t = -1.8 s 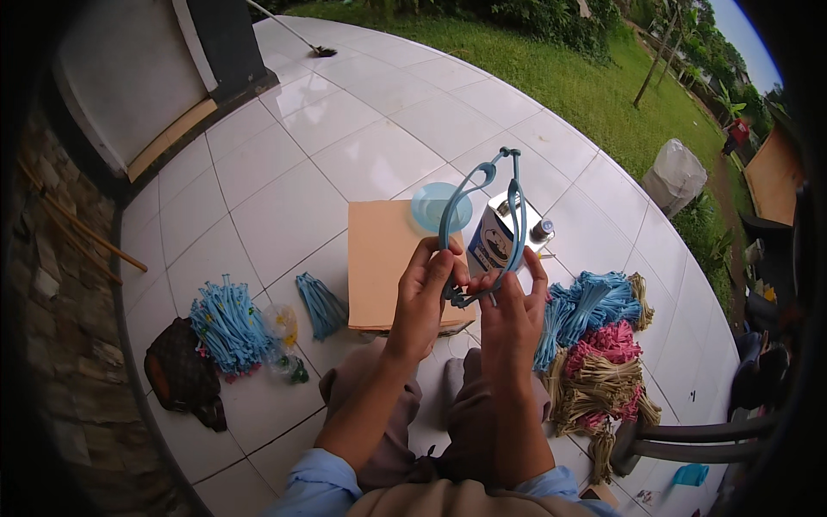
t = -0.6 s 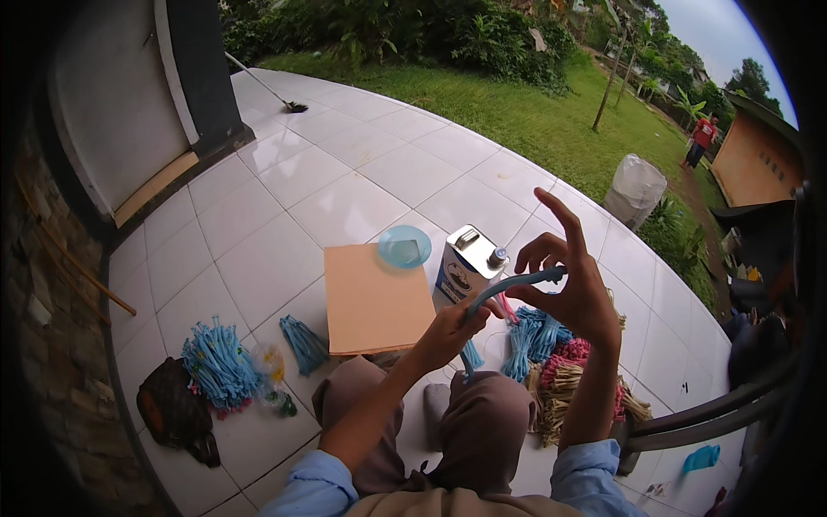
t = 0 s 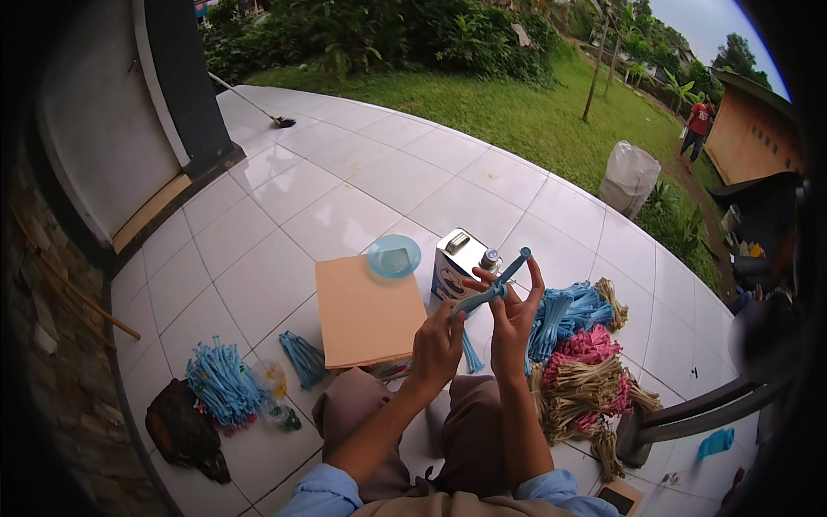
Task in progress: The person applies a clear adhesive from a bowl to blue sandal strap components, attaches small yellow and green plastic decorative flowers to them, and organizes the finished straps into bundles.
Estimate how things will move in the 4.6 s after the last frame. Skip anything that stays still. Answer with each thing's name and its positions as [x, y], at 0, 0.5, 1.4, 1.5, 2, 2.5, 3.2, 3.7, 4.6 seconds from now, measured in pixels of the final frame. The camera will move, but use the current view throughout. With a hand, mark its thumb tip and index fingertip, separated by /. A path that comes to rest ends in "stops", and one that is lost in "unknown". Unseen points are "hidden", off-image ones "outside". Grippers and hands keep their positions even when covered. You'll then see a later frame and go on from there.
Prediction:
light blue sandal strap: [473, 301] [442, 314] [441, 261] [438, 267] [420, 290] [411, 290] stops
left hand: [458, 310]/[460, 308] [443, 323]/[427, 299] [419, 250]/[407, 215] [420, 254]/[411, 231] [367, 288]/[358, 283] [364, 303]/[358, 293] [383, 313]/[395, 294] stops
right hand: [495, 287]/[528, 256] [452, 305]/[478, 278] [441, 285]/[439, 240] [438, 293]/[434, 251] [443, 305]/[438, 262] [430, 298]/[433, 265] [420, 301]/[427, 271] [421, 311]/[431, 276] [427, 309]/[406, 271]

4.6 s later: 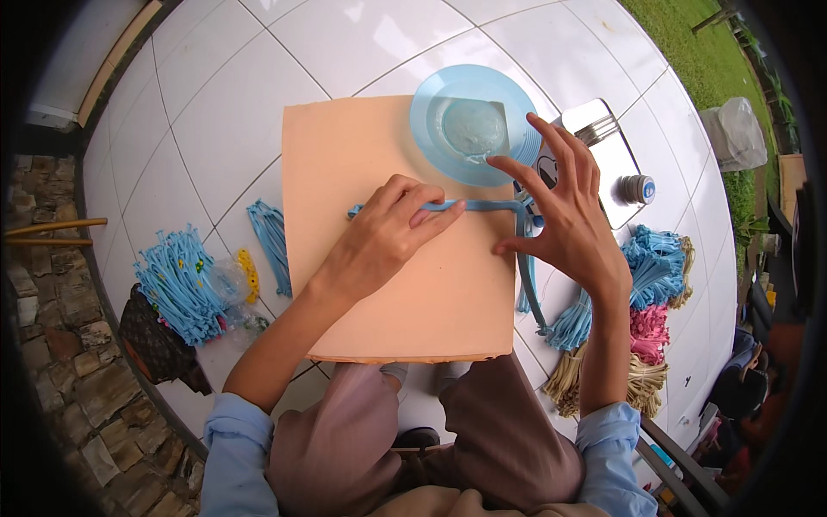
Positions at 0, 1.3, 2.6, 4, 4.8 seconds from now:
light blue sandal strap: [491, 206] [489, 206] outside [596, 461] [508, 235]
left hand: [419, 225]/[462, 207] [420, 223]/[463, 204] [552, 439]/[600, 486] [622, 475]/[634, 419] [433, 228]/[422, 221]
right hand: [512, 243]/[500, 165] [503, 240]/[504, 196] unknown

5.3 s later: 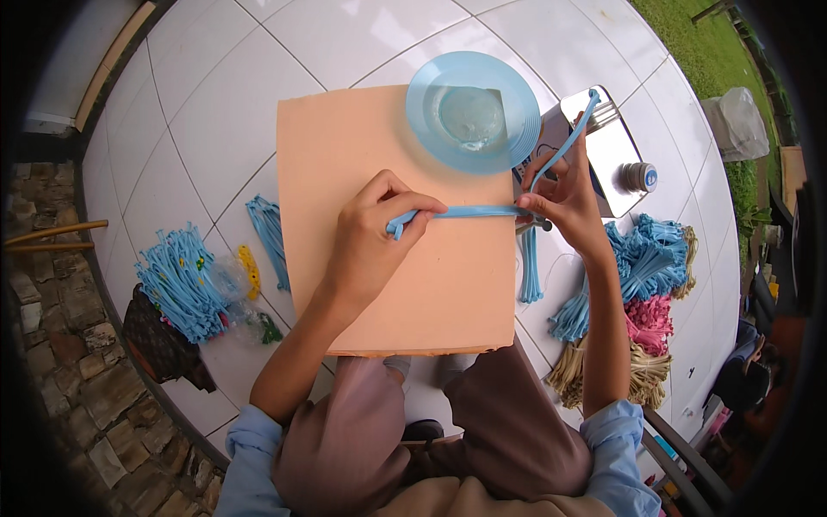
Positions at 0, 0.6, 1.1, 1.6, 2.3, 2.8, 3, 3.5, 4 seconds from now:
light blue sandal strap: [500, 211] [501, 211] [496, 210] [470, 211] [494, 211] [578, 315] [652, 468] [58, 351] [261, 254]
left hand: [421, 219]/[436, 208] [407, 243]/[461, 215] [406, 236]/[459, 213] [402, 236]/[459, 212] [414, 228]/[444, 217] [485, 294]/[469, 274] outside/[251, 219] [47, 357]/[53, 337] [231, 232]/[239, 229]
right hand: [516, 197]/[578, 115] [511, 200]/[567, 117] [510, 200]/[592, 130] [515, 211]/[488, 207] [520, 203]/[551, 167] [612, 312]/[666, 267] [675, 489]/[787, 339] [192, 302]/[217, 263] [272, 269]/[282, 248]

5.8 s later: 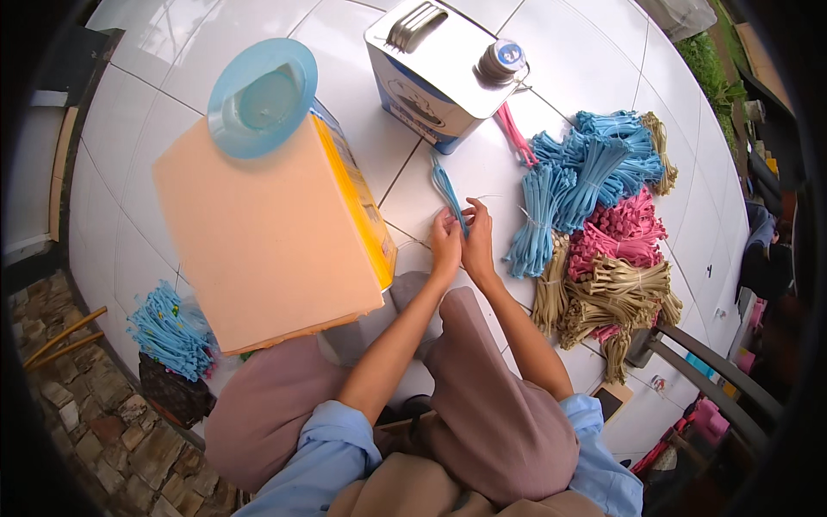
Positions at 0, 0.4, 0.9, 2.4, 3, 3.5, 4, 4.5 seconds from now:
light blue sandal strap: [450, 198] [450, 194] [343, 213] outside outside outside outside [277, 220]
left hand: [454, 218]/[445, 206] [456, 215]/[469, 197] [314, 245]/[380, 206] [273, 509]/[269, 466] [241, 465]/[237, 430] [104, 465]/[104, 434] [162, 389]/[132, 358] [256, 238]/[256, 217]
right hand: [456, 227]/[469, 200] [466, 240]/[491, 201] [469, 275]/[516, 158] unknown

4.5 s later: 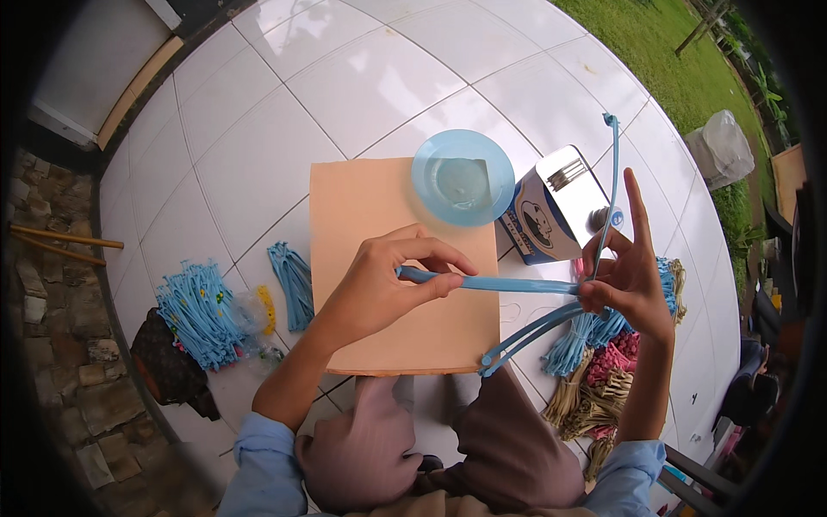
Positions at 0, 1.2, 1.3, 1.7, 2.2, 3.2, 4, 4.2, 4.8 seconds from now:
light blue sandal strap: [549, 287] [480, 254] [482, 257] [479, 255] [477, 255] [471, 256] [469, 256] [461, 256] [473, 256]
left hand: [455, 284]/[462, 269] [403, 261]/[418, 250] [402, 266]/[420, 254] [400, 269]/[428, 256] [398, 268]/[427, 256] [426, 295]/[455, 260] [426, 288]/[453, 260] [427, 286]/[451, 261] [429, 280]/[447, 261]
right hand: [575, 283]/[623, 173] [504, 254]/[541, 178] [502, 254]/[539, 178] [501, 252]/[532, 176] [498, 252]/[534, 175] [497, 260]/[511, 192] [504, 251]/[481, 217] [510, 255]/[476, 251] [503, 255]/[517, 222]

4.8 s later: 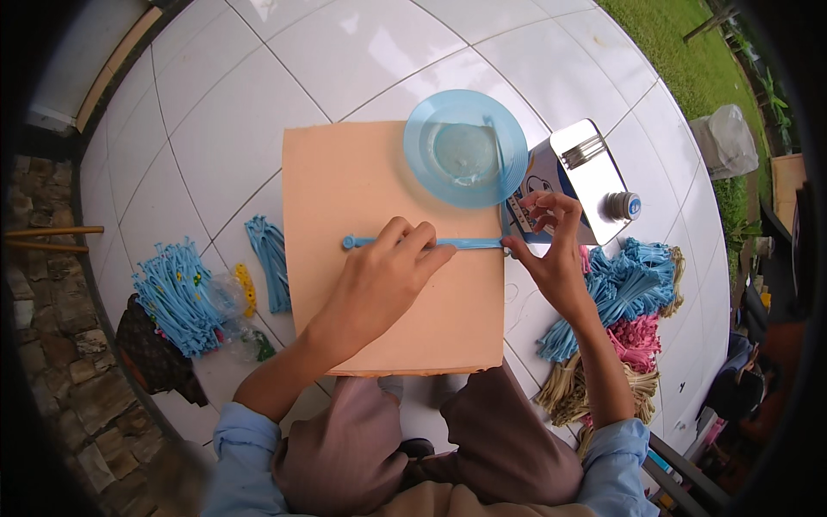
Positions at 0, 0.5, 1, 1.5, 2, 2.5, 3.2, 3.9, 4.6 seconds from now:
light blue sandal strap: [474, 243] [506, 273] [674, 464] hidden [657, 462] [622, 502] [678, 391] [589, 323] [487, 224]
left hand: [422, 270]/[444, 249] [454, 270]/[457, 269] [559, 473]/outside unknown
right hand: [507, 241]/[527, 206] [518, 267]/[549, 242] unknown

